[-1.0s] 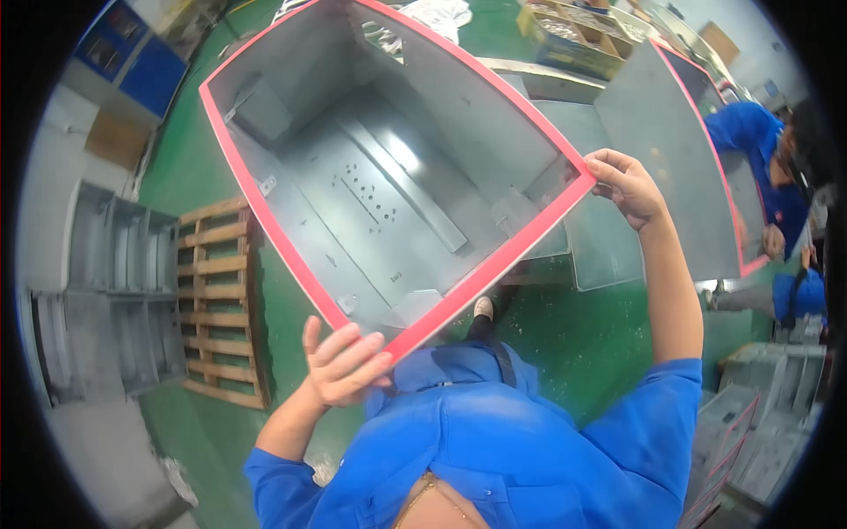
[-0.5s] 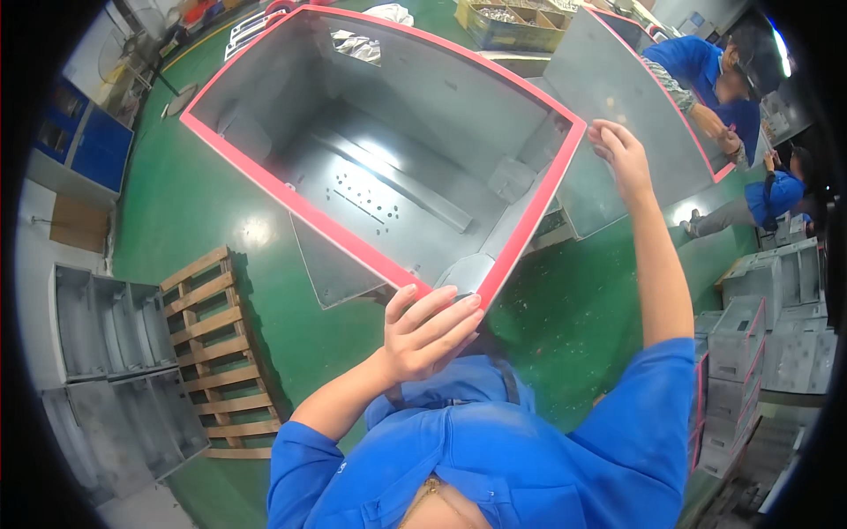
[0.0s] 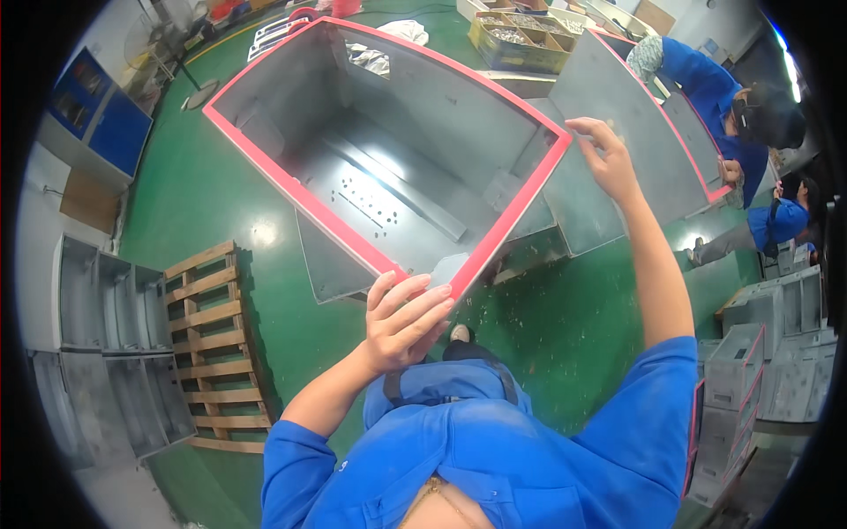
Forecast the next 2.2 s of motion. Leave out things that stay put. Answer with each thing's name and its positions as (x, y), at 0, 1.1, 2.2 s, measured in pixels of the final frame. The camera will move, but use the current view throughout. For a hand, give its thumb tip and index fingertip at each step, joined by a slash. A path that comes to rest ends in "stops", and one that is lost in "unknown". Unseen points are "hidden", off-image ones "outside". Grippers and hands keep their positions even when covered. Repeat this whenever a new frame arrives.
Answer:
gray metal box with red rim: (388, 159) (417, 151) (421, 157)
left hand: (442, 319)/(447, 301) (431, 323)/(433, 309) (427, 324)/(429, 310)
right hand: (583, 143)/(571, 125) (572, 134)/(568, 133) (563, 133)/(564, 137)

